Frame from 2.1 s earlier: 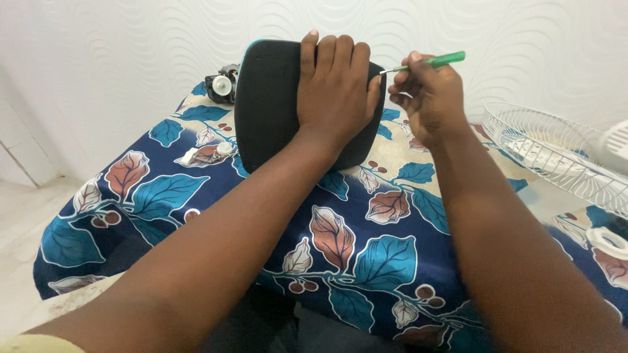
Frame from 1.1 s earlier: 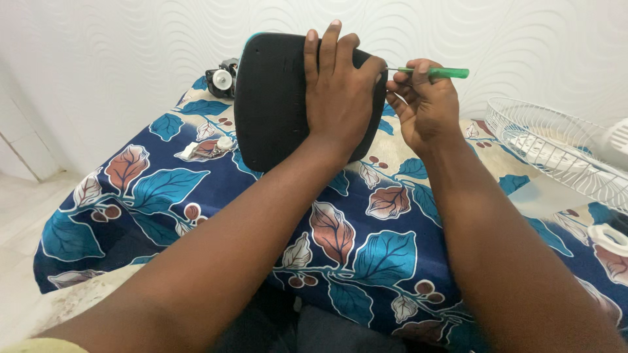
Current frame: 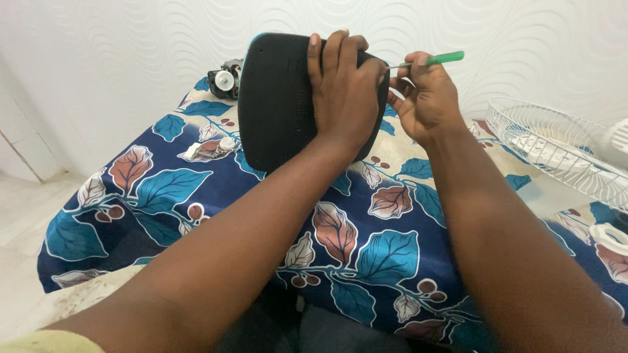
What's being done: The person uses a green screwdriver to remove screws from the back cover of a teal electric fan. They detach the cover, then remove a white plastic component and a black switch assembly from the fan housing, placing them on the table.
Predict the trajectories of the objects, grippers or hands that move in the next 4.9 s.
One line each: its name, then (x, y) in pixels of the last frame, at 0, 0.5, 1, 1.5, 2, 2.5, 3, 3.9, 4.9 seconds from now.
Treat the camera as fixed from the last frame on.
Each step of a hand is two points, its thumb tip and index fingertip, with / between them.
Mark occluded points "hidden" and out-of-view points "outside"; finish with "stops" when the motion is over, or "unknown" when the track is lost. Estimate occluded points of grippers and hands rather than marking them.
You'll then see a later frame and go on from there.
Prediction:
green screwdriver: (432, 60) (435, 61) (437, 45) (412, 37) (429, 46) (444, 62) (439, 57) (444, 65) (444, 68)
black vented cover: (310, 102) (311, 101) (311, 101) (311, 103) (312, 102) (315, 103) (316, 107) (325, 100) (327, 107)
left hand: (378, 76)/(379, 76) (382, 73)/(371, 46) (381, 72)/(366, 46) (383, 75)/(367, 45) (387, 79)/(366, 45) (391, 82)/(380, 43) (395, 83)/(383, 51) (375, 92)/(370, 88) (219, 148)/(215, 144)
right hand: (424, 52)/(411, 59) (429, 53)/(415, 59) (419, 48)/(411, 51) (404, 35)/(392, 44) (418, 44)/(408, 53) (446, 63)/(429, 82) (417, 66)/(416, 72) (412, 70)/(427, 83) (412, 70)/(423, 84)

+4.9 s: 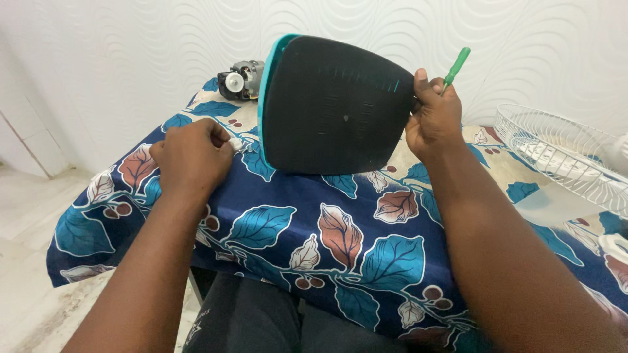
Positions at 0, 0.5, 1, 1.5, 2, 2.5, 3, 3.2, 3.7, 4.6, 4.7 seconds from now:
green screwdriver: (453, 72) (450, 73) (459, 77) (471, 76) hidden hidden hidden hidden hidden (472, 117) (465, 112)
black vented cover: (336, 108) (334, 108) (355, 106) (367, 111) (459, 134) (470, 138) (471, 141) (466, 139) (508, 125) (580, 145) (587, 156)
teal fan housing: (326, 103) (327, 102) (344, 97) (348, 97) stops
left hand: (228, 146)/(225, 142) (254, 106)/(260, 108) (291, 90)/(308, 98) (290, 93)/(310, 103) (311, 114)/(275, 82) (414, 183)/(400, 133) (414, 167)/(409, 149) (397, 162)/(402, 148) (422, 136)/(428, 126) (547, 148)/(522, 143) (535, 146)/(525, 133)
right hand: (421, 73)/(433, 88) (418, 72)/(429, 88) (427, 73)/(437, 89) (446, 69)/(440, 76) (490, 96)/(466, 102) (489, 109)/(460, 119) (482, 134)/(457, 115) (474, 127)/(451, 111) (457, 110)/(434, 101) (464, 125)/(449, 114) (466, 116)/(444, 116)

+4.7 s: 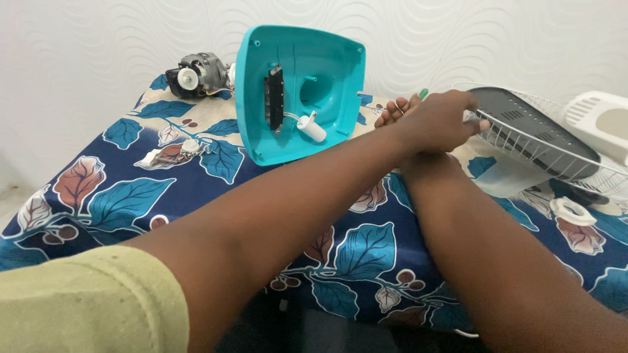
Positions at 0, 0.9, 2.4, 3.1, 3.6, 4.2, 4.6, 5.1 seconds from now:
green screwdriver: (421, 96) (385, 75) (359, 106) (354, 111) (353, 111) (356, 111) stops
teal fan housing: (299, 93) (303, 94) (319, 86) stops
left hand: (485, 126)/(475, 114) (271, 42)/(255, 27) (307, 82)/(328, 99) (312, 87)/(330, 100) (311, 86)/(330, 101) (313, 89)/(329, 101) stops
right hand: (423, 101)/(401, 102) (358, 109)/(373, 98) (369, 99)/(359, 100) (362, 111)/(361, 110) (366, 109)/(364, 110) (366, 107)/(364, 111) (364, 108)/(360, 111) (353, 115)/(358, 112)

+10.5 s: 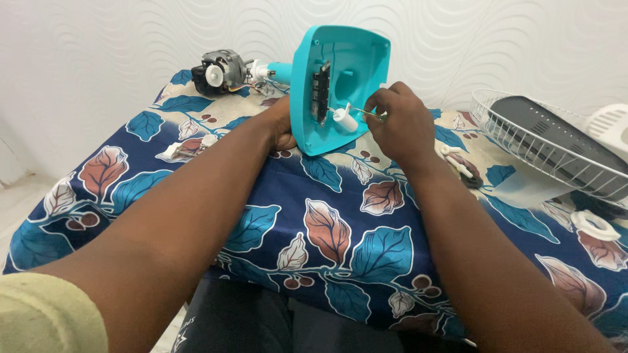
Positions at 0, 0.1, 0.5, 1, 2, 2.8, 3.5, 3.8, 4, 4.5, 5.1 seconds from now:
green screwdriver: (373, 115) (373, 114) (367, 107) (356, 100) (360, 99) stops
right hand: (367, 118)/(369, 111) (366, 118)/(370, 111) (353, 109)/(362, 108) (350, 109)/(353, 111) (353, 107)/(352, 107) (352, 106)/(353, 114) (349, 108)/(353, 107) (350, 109)/(355, 103) stops

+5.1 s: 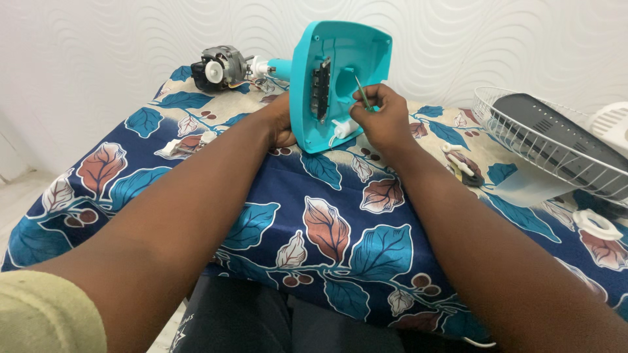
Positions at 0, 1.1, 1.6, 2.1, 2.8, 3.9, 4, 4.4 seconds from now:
green screwdriver: (363, 95) (375, 93) (381, 93) (391, 92) (391, 89) (386, 88) (388, 88) (381, 109)
left hand: (332, 89)/(347, 101) (284, 58)/(287, 66) (267, 23)/(271, 30) (382, 96)/(378, 78) (374, 98)/(370, 95) (373, 109)/(358, 109) (370, 114)/(354, 113) (334, 163)/(334, 149)
right hand: (352, 110)/(356, 97) (355, 101)/(357, 96) (368, 90)/(364, 94) (380, 87)/(369, 91) (378, 87)/(372, 95) (374, 96)/(365, 101) (372, 91)/(372, 107) (370, 94)/(372, 110)

